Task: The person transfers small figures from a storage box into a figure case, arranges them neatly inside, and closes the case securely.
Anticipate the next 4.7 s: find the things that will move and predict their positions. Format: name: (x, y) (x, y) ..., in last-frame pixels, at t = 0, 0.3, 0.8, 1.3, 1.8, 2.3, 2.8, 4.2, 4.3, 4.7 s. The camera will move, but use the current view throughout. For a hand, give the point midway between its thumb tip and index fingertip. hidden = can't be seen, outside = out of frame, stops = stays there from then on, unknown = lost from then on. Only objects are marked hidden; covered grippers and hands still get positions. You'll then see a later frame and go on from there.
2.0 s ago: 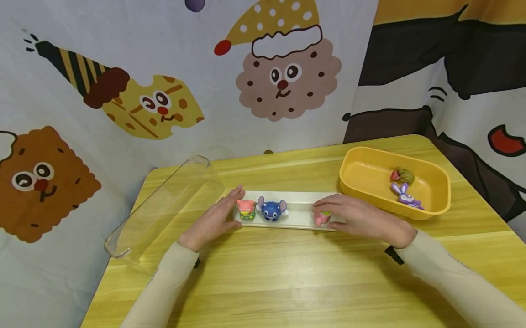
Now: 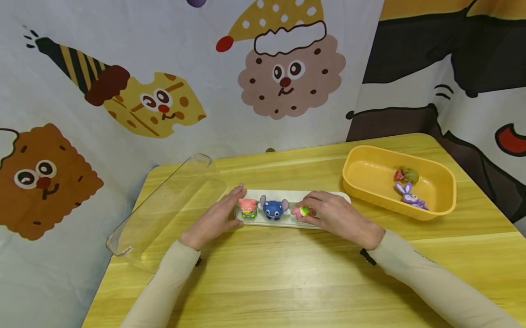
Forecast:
purple rabbit figure: (410, 198) (410, 198) (410, 198) (410, 198) (410, 198) (410, 198) (412, 198) (411, 182) (412, 182) (413, 178)
right hand: (302, 216) (302, 213) (331, 196) (374, 177) (403, 170) (405, 177) (406, 179) (407, 182) (406, 181) (407, 173)

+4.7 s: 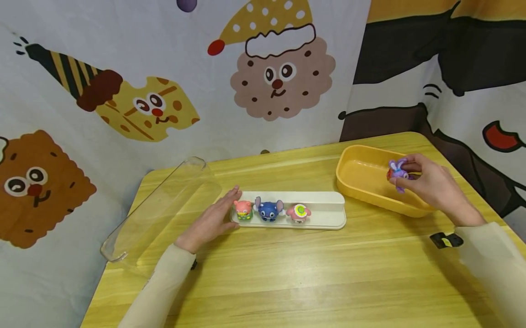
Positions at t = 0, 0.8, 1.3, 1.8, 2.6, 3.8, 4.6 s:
purple rabbit figure: (399, 174) (373, 179) (349, 191) (332, 201) (322, 209) stops
right hand: (399, 171) (373, 176) (346, 192) (330, 203) (322, 211) (325, 204) (372, 177)

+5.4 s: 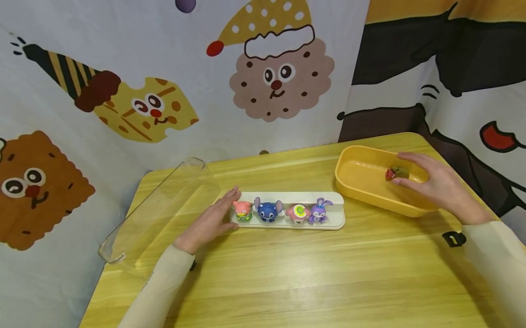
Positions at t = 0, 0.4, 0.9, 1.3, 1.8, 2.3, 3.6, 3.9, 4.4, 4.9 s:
olive-brown and pink figure: (397, 174) (397, 174) (397, 174) (398, 174) (395, 175) (395, 175) (391, 172) (383, 175) (367, 191) (352, 206)
right hand: (399, 170) (398, 171) (395, 172) (393, 174) (392, 176) (393, 176) (393, 173) (386, 178) (367, 193) (355, 208)

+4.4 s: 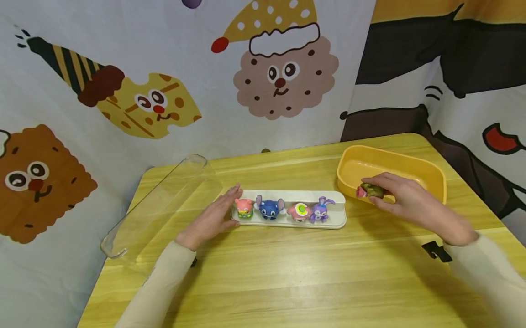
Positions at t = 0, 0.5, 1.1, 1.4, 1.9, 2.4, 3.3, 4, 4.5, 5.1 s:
olive-brown and pink figure: (371, 190) (355, 205) (344, 212) (342, 213) stops
right hand: (369, 193) (357, 208) (347, 213) (344, 214) (340, 214) (339, 214) (352, 187) (337, 178) (327, 180) (306, 180)

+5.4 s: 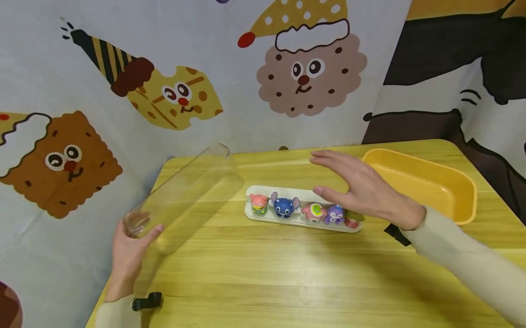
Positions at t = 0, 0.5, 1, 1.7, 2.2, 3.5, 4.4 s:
clear plastic case lid: (182, 200) (180, 172) (221, 160) (271, 159) (297, 163) (310, 187) (307, 195)
left hand: (152, 218) (142, 200) (167, 183) (206, 170) (232, 167) (254, 175) (256, 182)
right hand: (315, 174) (309, 156) (313, 144) (345, 154) (366, 169) (369, 197) (360, 206)

